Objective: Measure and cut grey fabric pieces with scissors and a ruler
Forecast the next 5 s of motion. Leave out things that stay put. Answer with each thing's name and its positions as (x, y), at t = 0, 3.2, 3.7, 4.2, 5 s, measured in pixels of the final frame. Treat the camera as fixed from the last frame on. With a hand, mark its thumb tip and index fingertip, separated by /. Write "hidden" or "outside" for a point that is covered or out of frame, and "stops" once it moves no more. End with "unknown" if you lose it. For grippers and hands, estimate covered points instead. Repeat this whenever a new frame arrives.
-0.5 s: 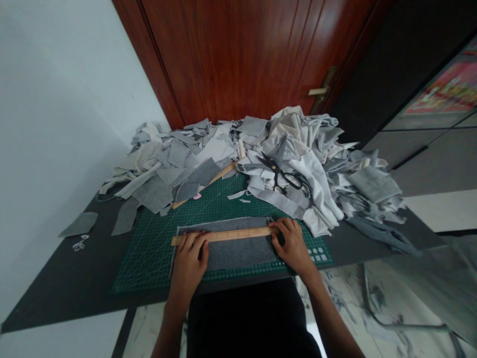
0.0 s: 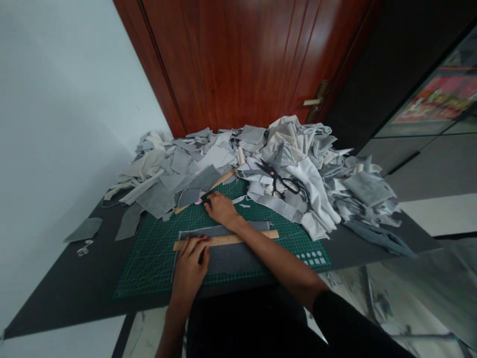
wooden ruler: (226, 240) (214, 250) (214, 250) (214, 250) (223, 242)
pink tailor's chalk: (198, 201) hidden hidden hidden (260, 243)

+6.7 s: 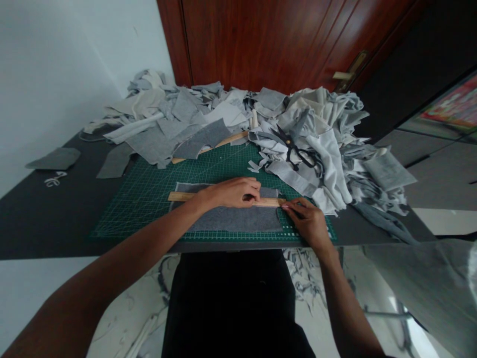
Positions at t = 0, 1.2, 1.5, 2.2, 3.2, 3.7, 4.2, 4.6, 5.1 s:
pink tailor's chalk: (285, 207) (289, 210) (289, 210) (240, 205) (249, 206) (258, 205) (277, 207) stops
left hand: (253, 201)/(255, 208) (256, 198)/(261, 203) (258, 195)/(263, 202) (257, 196)/(260, 198) (256, 196)/(258, 199) (256, 194)/(258, 199) (257, 194)/(261, 199) (251, 187)/(253, 190) (231, 202)/(227, 199)
right hand: (285, 208)/(280, 206) (289, 210)/(286, 211) (288, 210)/(285, 212) (238, 206)/(235, 205) (250, 207)/(245, 206) (258, 205)/(254, 205) (276, 206)/(274, 207) (283, 204)/(279, 205) (282, 206)/(279, 206)

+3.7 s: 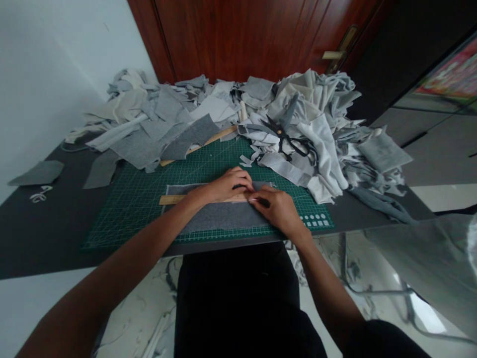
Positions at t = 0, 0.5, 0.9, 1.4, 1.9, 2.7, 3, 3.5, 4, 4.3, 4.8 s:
wooden ruler: (219, 199) (222, 199) (224, 197) (226, 197) (217, 196) (231, 221) (232, 221) (232, 225) (233, 225) (232, 224) (215, 230)
long grey fabric piece: (219, 210) (219, 210) (219, 210) (222, 209) (223, 205) (214, 198) (211, 203) (212, 207) (212, 207) (212, 207) (207, 206)
pink tailor's chalk: (253, 200) (275, 200) (283, 197) (285, 200) (287, 199) (284, 199) (263, 197) (227, 197) (232, 209) (241, 224) (259, 180)
left hand: (249, 190)/(252, 195) (251, 189)/(255, 194) (243, 183)/(246, 186) (225, 200)/(220, 197) (224, 185)/(211, 198) (226, 203)/(220, 222) (224, 208)/(226, 193) (224, 211)/(226, 194) (223, 211)/(227, 196) (224, 211)/(226, 195) (210, 210)/(222, 197)
right hand: (251, 200)/(248, 201) (270, 200)/(268, 201) (277, 197)/(274, 199) (276, 199)/(273, 200) (276, 199)/(273, 200) (276, 199)/(272, 201) (256, 198)/(255, 201) (227, 200)/(227, 202) (230, 211)/(232, 214) (241, 227)/(241, 230) (256, 180)/(254, 176)

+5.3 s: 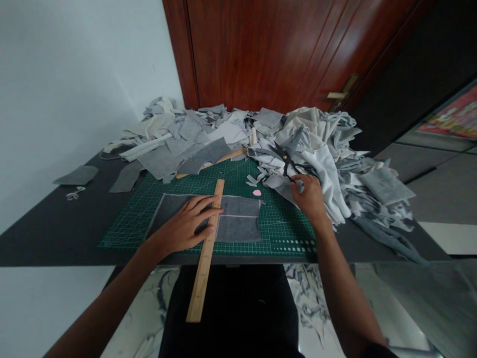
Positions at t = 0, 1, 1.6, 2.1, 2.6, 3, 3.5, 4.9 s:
wooden ruler: (208, 244) (191, 252) (205, 256) (214, 252) stops
black tailor's scissors: (290, 162) (297, 168) (328, 172) (373, 178) (267, 289) (242, 271) (231, 259) (230, 259)
light grey fabric strip: (282, 186) (294, 193) (299, 206) (308, 232) stops
left hand: (212, 226)/(222, 214) (199, 223)/(209, 220) (219, 227)/(223, 217) (219, 225)/(226, 214) (215, 225)/(226, 213) (214, 225)/(224, 211) (210, 224)/(220, 205) (217, 221)/(222, 208)
right hand: (292, 183)/(290, 180) (299, 182)/(306, 181) unknown

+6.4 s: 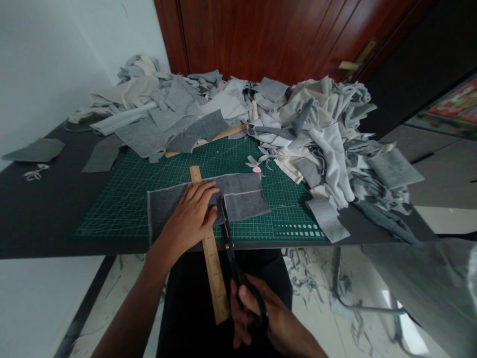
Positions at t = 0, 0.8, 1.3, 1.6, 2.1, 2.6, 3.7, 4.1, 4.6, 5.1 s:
wooden ruler: (209, 240) (156, 234) stops
long grey fabric piece: (209, 203) (191, 200) (186, 197) stops
black tailor's scissors: (230, 251) (309, 229) (296, 222) (294, 225) (272, 218) stops
left hand: (214, 206)/(222, 193) (182, 200)/(203, 194) (242, 246)/(242, 221) (233, 233)/(239, 233) (234, 235)/(241, 235) (234, 235)/(240, 237) (234, 235)/(239, 237) (233, 235)/(239, 238) (234, 234)/(240, 236) (229, 234)/(234, 234)
right hand: (238, 288)/(231, 297) (344, 225)/(337, 253) (342, 225)/(317, 241) (338, 226)/(318, 240) (306, 222)/(293, 233) (298, 232)/(293, 235) (297, 235)/(296, 233) (296, 237)/(298, 234) (295, 239)/(297, 236) (300, 225)/(294, 235)

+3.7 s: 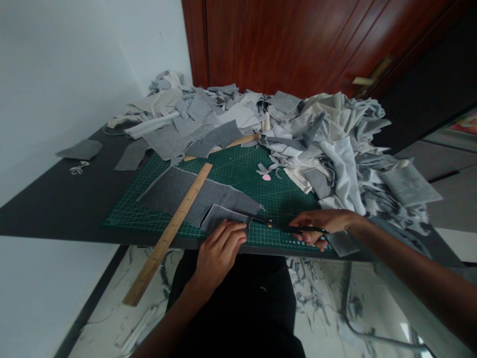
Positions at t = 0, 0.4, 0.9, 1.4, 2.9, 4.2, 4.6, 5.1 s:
black tailor's scissors: (276, 225) (277, 224) (277, 226) (276, 226) (255, 221) (257, 219) (257, 219) (275, 220)
right hand: (304, 242)/(303, 241) (303, 245)/(306, 243) (301, 246)/(304, 245) (308, 233)/(301, 244) (270, 236)/(279, 236) (271, 238)/(285, 234) (272, 239)/(285, 234) (302, 232)/(297, 243)

